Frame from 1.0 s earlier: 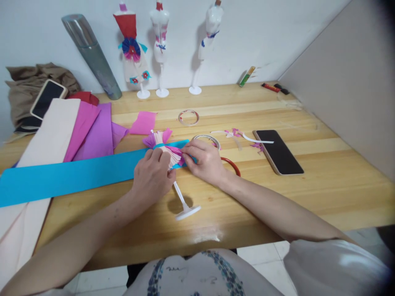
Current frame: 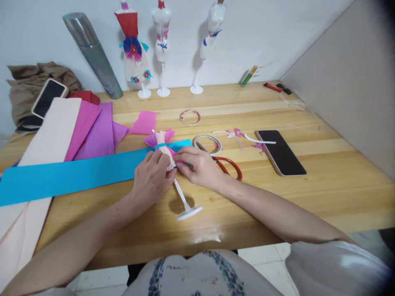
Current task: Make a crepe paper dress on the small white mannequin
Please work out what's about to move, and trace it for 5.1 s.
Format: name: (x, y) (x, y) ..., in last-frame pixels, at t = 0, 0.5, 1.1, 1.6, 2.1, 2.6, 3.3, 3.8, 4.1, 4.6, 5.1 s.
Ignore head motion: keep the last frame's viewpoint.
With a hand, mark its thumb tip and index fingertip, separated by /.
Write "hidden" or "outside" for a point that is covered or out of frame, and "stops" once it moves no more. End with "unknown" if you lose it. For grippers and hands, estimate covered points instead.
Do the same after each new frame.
small white mannequin in a pink and purple pleated paper dress: (168, 159) (168, 159) (168, 158) (168, 158) (168, 158) (164, 158) (164, 118) (163, 104) (160, 109) (183, 95) (184, 97)
left hand: (167, 166)/(166, 168) (167, 166)/(166, 169) (166, 166)/(166, 169) (168, 166)/(167, 170) (169, 168)/(166, 171) (165, 158)/(155, 172) (163, 103)/(169, 83) (170, 111)/(166, 97) (167, 114)/(162, 100) (173, 106)/(172, 102) (165, 101)/(169, 103)
right hand: (177, 161)/(172, 163) (179, 167)/(173, 168) (187, 156)/(170, 153) (185, 157)/(168, 159) (190, 167)/(186, 174) (171, 193)/(182, 196) (169, 152)/(179, 160) (165, 142)/(174, 150) (169, 142)/(177, 150) (176, 136)/(182, 144) (177, 134)/(184, 143)

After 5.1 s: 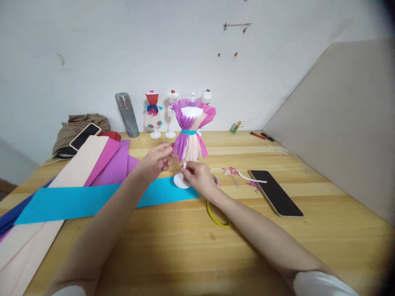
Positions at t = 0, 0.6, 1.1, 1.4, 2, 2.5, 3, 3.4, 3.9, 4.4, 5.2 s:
small white mannequin in a pink and purple pleated paper dress: (188, 143) (174, 156) (171, 157) (171, 155) (168, 159) (169, 158) (168, 158) (169, 156) (168, 157) (167, 157) (164, 157)
left hand: (176, 146)/(178, 146) (179, 153)/(173, 148) (175, 157)/(167, 156) (175, 159)/(171, 152) (172, 159)/(169, 147) (177, 158)/(172, 148) (173, 162)/(173, 152) (171, 161)/(171, 149) (173, 147)/(174, 141) (172, 150)/(173, 142) (156, 147)/(168, 145)
right hand: (182, 168)/(188, 177) (174, 179)/(182, 187) (176, 179)/(182, 187) (174, 181)/(181, 188) (175, 180)/(183, 188) (175, 181)/(183, 189) (174, 182)/(183, 189) (176, 179)/(184, 187) (174, 182)/(182, 191) stops

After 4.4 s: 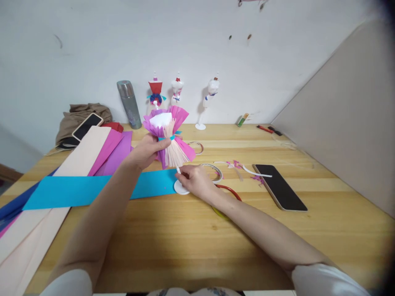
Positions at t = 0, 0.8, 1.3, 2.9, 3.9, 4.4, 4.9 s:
small white mannequin in a pink and purple pleated paper dress: (171, 148) (167, 148) (169, 150) (189, 169) (190, 164) stops
left hand: (176, 140)/(178, 133) (159, 137)/(172, 135) (166, 138)/(174, 136) (189, 171)/(190, 160) (191, 162)/(191, 148) unknown
right hand: (176, 173)/(183, 181) (174, 175)/(183, 181) (171, 181)/(180, 185) (205, 151)/(212, 157) (206, 157)/(210, 161) (206, 160)/(205, 168) (209, 162)/(205, 175)

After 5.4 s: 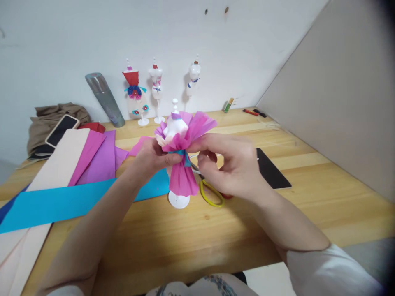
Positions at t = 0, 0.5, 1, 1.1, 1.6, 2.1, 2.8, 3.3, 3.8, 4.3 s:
small white mannequin in a pink and purple pleated paper dress: (178, 160) (176, 157) (178, 157) (180, 157) (183, 157) (183, 159) (182, 161) (192, 170) (199, 174) (200, 175)
left hand: (190, 158)/(183, 149) (191, 154)/(180, 144) (194, 160)/(184, 152) (196, 164)/(188, 153) (197, 162)/(190, 156) (191, 162)/(189, 151) (194, 164)/(193, 151) (196, 175)/(193, 169) (203, 180)/(196, 178) (205, 182)/(197, 180)
right hand: (204, 159)/(188, 163) (196, 151)/(192, 154) (177, 155)/(183, 148) (178, 154)/(184, 147) (178, 155)/(184, 147) (177, 156)/(184, 148) (195, 158)/(183, 151) (233, 92)/(217, 131) (216, 116)/(229, 133) (222, 124)/(232, 137)

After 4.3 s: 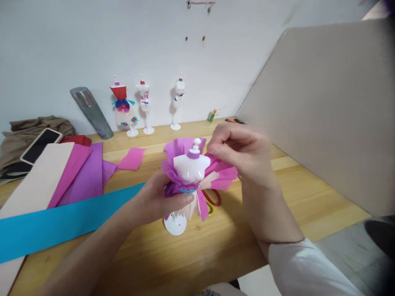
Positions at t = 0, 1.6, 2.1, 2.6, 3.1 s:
small white mannequin in a pink and purple pleated paper dress: (187, 191) (174, 179) (167, 173) (164, 178) (158, 178)
right hand: (202, 146)/(212, 156) (211, 122)/(206, 145) (171, 159)/(175, 165) (170, 165)/(178, 168) (175, 190)/(175, 193)

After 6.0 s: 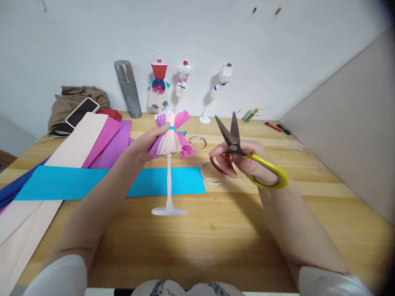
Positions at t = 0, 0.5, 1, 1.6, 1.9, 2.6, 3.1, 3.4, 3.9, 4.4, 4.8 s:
scissors with red and yellow handles: (238, 150) (211, 150) (210, 149) (209, 149) (209, 149) (209, 150) (208, 150) (211, 146) (222, 146) (218, 147) (210, 147)
left hand: (169, 124)/(179, 133) (168, 122)/(176, 128) (172, 126)/(183, 132) (170, 127)/(185, 131) (172, 127)/(186, 131) (173, 127)/(189, 130) (171, 128)/(186, 134) (174, 128)/(188, 132) (170, 127)/(179, 132) (165, 127)/(176, 128) (168, 126)/(180, 123)
right hand: (235, 163)/(211, 155) (205, 153)/(202, 134) (212, 150)/(202, 134) (208, 149)/(202, 136) (209, 149)/(203, 136) (211, 150)/(202, 137) (210, 148)/(201, 145) (206, 149)/(202, 141) (208, 149)/(211, 140) (203, 149)/(205, 141) (201, 149)/(201, 140)

